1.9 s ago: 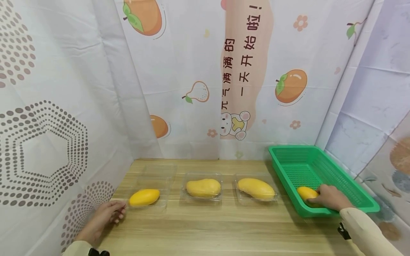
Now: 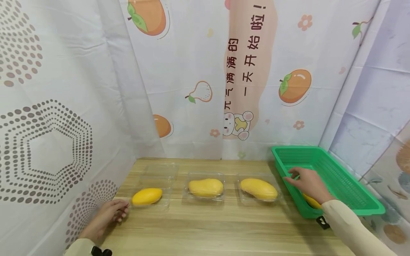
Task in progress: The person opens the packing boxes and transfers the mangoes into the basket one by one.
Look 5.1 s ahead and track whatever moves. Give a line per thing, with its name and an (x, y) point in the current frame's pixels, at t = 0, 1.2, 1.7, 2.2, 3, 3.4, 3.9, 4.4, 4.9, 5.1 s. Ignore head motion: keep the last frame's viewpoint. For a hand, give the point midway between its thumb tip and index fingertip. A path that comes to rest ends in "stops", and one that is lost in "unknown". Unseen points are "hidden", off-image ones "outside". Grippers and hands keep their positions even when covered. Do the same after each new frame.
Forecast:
right hand: (286, 178) (251, 177) (237, 179) (225, 180) (203, 184) (195, 188) (182, 190) (172, 194) (163, 196) (160, 197)

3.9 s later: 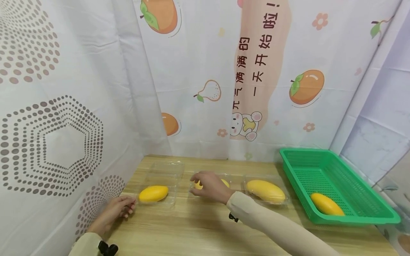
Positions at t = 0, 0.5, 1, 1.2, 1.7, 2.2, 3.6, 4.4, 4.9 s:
right hand: (189, 188) (179, 192) (170, 194) (167, 194) (159, 196) (149, 197) (152, 198) stops

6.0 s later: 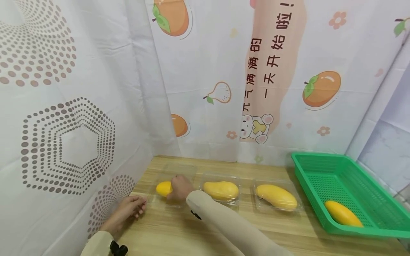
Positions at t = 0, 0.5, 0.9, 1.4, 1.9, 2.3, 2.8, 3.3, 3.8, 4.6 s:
yellow mango: (167, 189) (168, 186) (171, 185) (174, 182) (181, 180) (183, 179) (190, 178) (197, 177) (206, 176) (218, 176)
right hand: (169, 196) (170, 193) (173, 191) (176, 189) (182, 187) (184, 186) (191, 184) (199, 182) (207, 181) (218, 181)

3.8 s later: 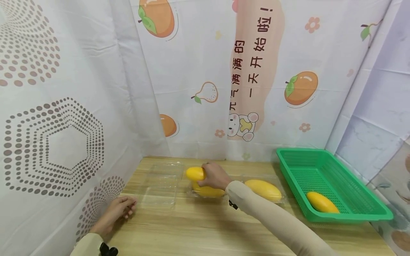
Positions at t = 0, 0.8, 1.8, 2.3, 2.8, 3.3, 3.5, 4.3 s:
yellow mango: (197, 174) (208, 173) (227, 172) (234, 169) (244, 168) (251, 166) (254, 166) (270, 162)
right hand: (198, 178) (209, 178) (228, 178) (235, 176) (242, 173) (251, 173) (254, 172) (270, 167)

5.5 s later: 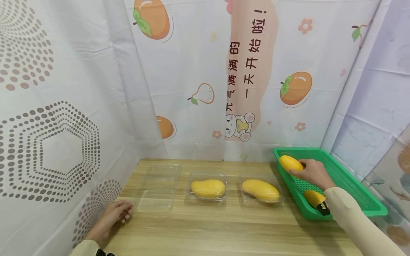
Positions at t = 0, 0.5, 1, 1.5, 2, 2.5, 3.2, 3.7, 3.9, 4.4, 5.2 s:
yellow mango: (292, 164) (300, 167) (307, 172) (318, 180) (326, 186) (330, 190) (334, 194) (335, 195) (335, 196) (336, 197) (338, 200)
right hand: (294, 171) (302, 174) (309, 178) (322, 190) (330, 194) (334, 197) (341, 204) (343, 205) (343, 205) (343, 206) (334, 195)

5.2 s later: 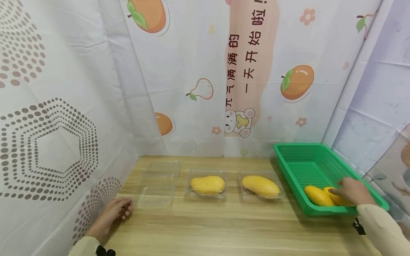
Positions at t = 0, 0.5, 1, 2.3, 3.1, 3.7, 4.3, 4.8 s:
left hand: (128, 203) (128, 202) (134, 206) (169, 209) (180, 206) (184, 203) (187, 200) (187, 199)
right hand: (335, 191) (320, 181) (305, 178) (268, 180) (238, 184) (221, 189) (203, 192) (194, 195)

